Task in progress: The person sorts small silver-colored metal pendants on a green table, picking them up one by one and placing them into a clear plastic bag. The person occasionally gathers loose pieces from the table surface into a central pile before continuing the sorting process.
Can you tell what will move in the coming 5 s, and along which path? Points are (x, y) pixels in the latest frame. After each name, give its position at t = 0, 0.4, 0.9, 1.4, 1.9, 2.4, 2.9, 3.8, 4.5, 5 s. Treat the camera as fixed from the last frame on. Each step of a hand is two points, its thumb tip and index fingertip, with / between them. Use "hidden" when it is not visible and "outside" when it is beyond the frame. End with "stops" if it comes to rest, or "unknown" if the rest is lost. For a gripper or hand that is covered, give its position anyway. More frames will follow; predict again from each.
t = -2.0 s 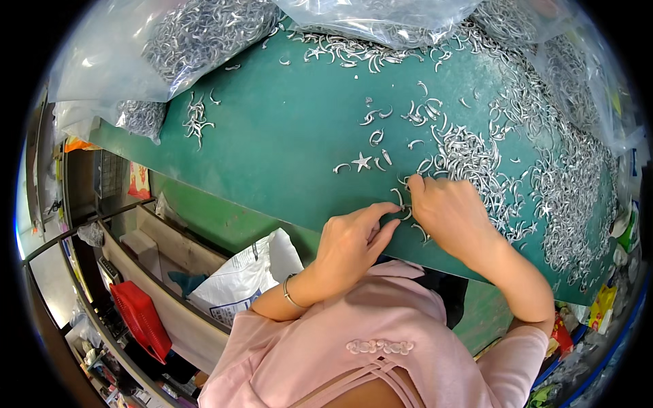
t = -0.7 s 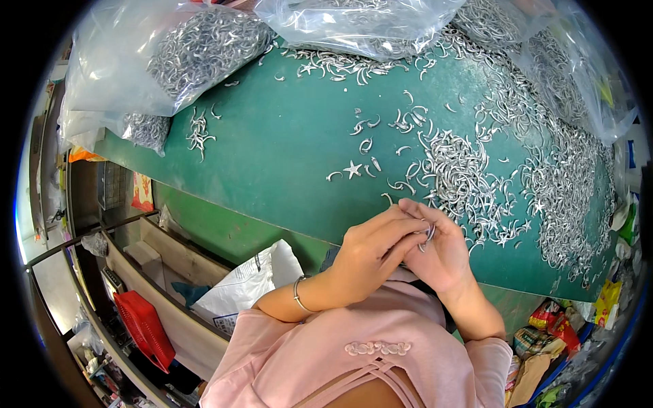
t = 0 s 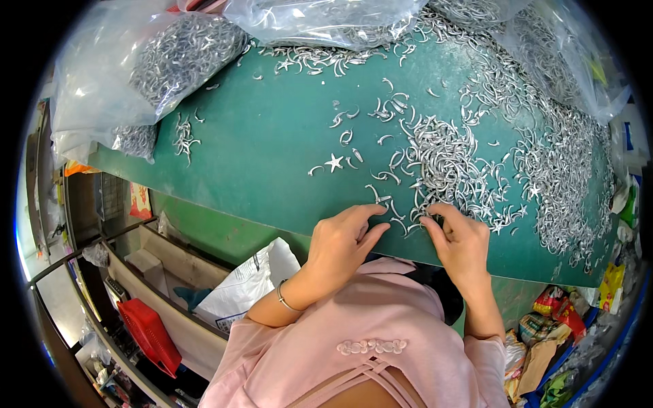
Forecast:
bunch of curved silver pendants: hidden hidden hidden hidden hidden (335, 229) hidden hidden hidden (330, 210)
left hand: (382, 227)/(382, 209) (380, 219)/(383, 204) (388, 224)/(395, 211) (380, 220)/(385, 210) (370, 217)/(372, 209) (339, 198)/(356, 205) (381, 236)/(387, 234) (369, 222)/(369, 212) (357, 211)/(353, 201) (352, 206)/(346, 199)
right hand: (427, 218)/(434, 212) (427, 229)/(433, 221) (452, 228)/(460, 223) (440, 239)/(445, 234) (404, 214)/(413, 213) (460, 219)/(447, 220) (395, 190)/(401, 185) (401, 199)/(406, 180) (411, 217)/(412, 188) (422, 186)/(419, 173)

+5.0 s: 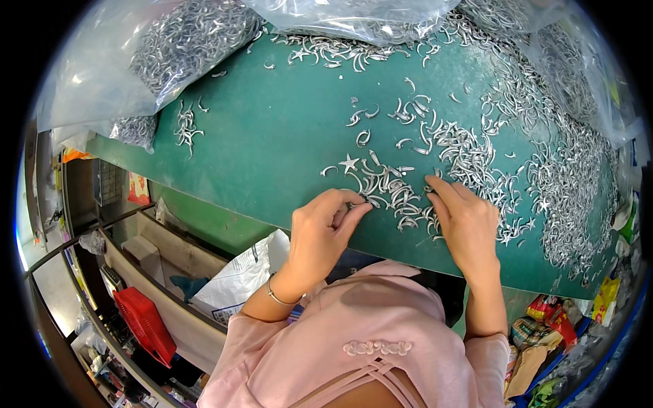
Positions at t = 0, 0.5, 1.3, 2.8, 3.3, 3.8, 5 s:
bunch of curved silver pendants: (342, 212) (283, 186) (213, 154) (330, 215) (336, 219) (346, 225) (356, 235)
left hand: (364, 209)/(359, 202) (395, 227)/(395, 197) (221, 141)/(215, 141) (355, 202)/(354, 190) (360, 209)/(360, 197) (370, 217)/(371, 202) (381, 229)/(384, 216)
right hand: (437, 193)/(435, 180) (450, 190)/(453, 183) (427, 186)/(433, 176) (428, 191)/(433, 179) (427, 180)/(431, 165) (434, 209)/(434, 190) (479, 144)/(472, 163)

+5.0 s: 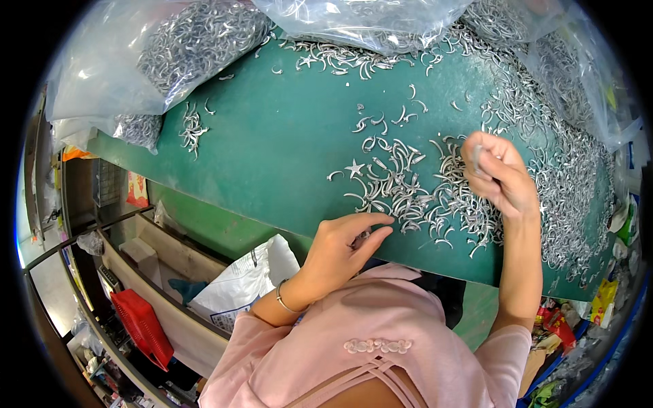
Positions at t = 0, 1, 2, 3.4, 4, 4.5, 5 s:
bunch of curved silver pendants: (360, 239) (347, 226) (347, 228) (358, 235) (360, 233) stops
loose pile of silver pendants: (466, 196) (466, 196) (466, 196) (466, 196) (465, 192) (454, 194) (451, 200)
left hand: (384, 232)/(388, 220) (361, 209)/(387, 209) (351, 190)/(345, 232) (369, 201)/(384, 221) stops
right hand: (479, 150)/(472, 168) (487, 153)/(468, 159) (486, 170)/(478, 179) (491, 167)/(492, 175) (471, 171)/(480, 165) (463, 204)/(467, 199) (459, 166)/(466, 158)

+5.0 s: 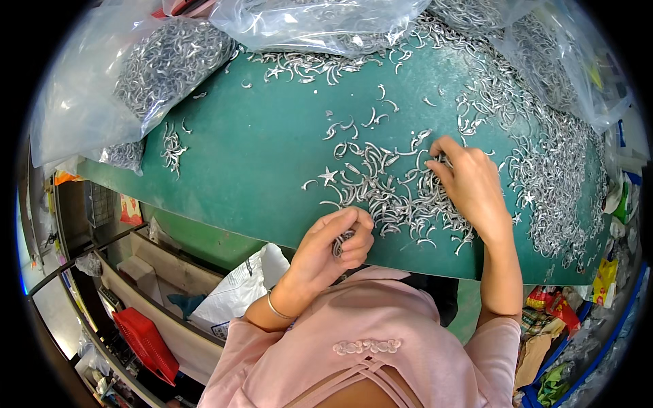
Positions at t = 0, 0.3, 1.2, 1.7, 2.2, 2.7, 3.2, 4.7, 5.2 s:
bunch of curved silver pendants: hidden hidden (474, 160) (468, 160) (462, 160) (456, 160) hidden (454, 162) (419, 160)
right hand: (436, 163)/(443, 154) (431, 174)/(438, 165) (489, 133)/(469, 135) (422, 156)/(433, 150) (425, 152)/(434, 148) (483, 113)/(460, 138) (407, 154)/(412, 146) (440, 126)/(428, 135) (405, 163)/(414, 158)

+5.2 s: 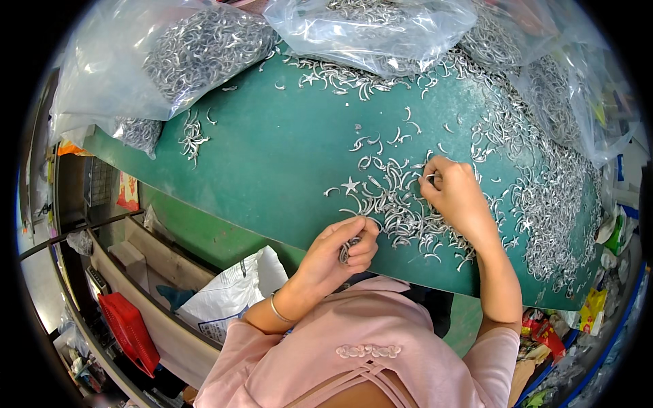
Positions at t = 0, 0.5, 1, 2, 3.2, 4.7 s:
bunch of curved silver pendants: (348, 249) (351, 249) (371, 253) (377, 260) (357, 240) (396, 270)
bunch of curved silver pendants: (433, 181) (454, 201) (445, 245) (470, 246) hidden hidden
left hand: (356, 218)/(372, 233) (361, 219)/(377, 234) (375, 224)/(404, 221) (381, 226)/(399, 243) (361, 209)/(364, 236) (402, 250)/(417, 254)
right hand: (420, 182)/(428, 178) (463, 155)/(463, 179) (458, 207)/(453, 214) (483, 208)/(480, 229) outside (482, 218)/(484, 219)

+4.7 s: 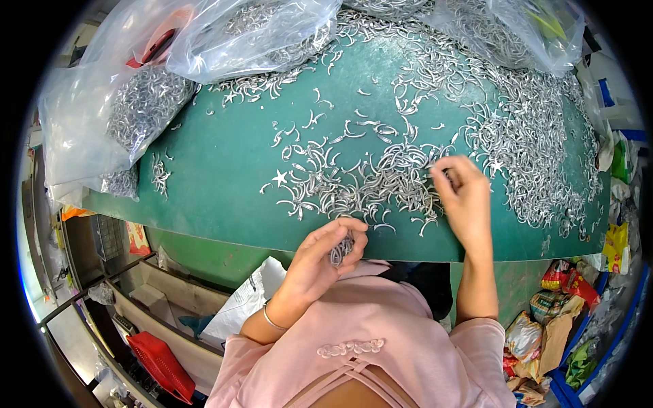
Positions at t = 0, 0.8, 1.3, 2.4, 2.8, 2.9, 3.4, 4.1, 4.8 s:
bunch of curved silver pendants: (341, 249) (329, 256) (330, 255) (332, 252) (354, 247) (354, 247) (341, 248) (349, 243) (346, 244)
single curved silver pendant: hidden hidden hidden (444, 193) (391, 233) (391, 231) hidden hidden hidden
left hand: (341, 227)/(363, 228) (334, 222)/(334, 255) (335, 221)/(337, 253) (330, 218)/(351, 232) (353, 212)/(392, 206) (353, 212)/(392, 206) (341, 214)/(362, 228) (347, 212)/(378, 216) (344, 214)/(375, 218)
right hand: (437, 173)/(439, 174) (452, 203)/(451, 202) (458, 173)/(443, 182) (460, 185)/(446, 186) (404, 235)/(403, 228) (400, 236)/(399, 227) (412, 172)/(413, 163) (422, 196)/(417, 198) (437, 166)/(425, 178)

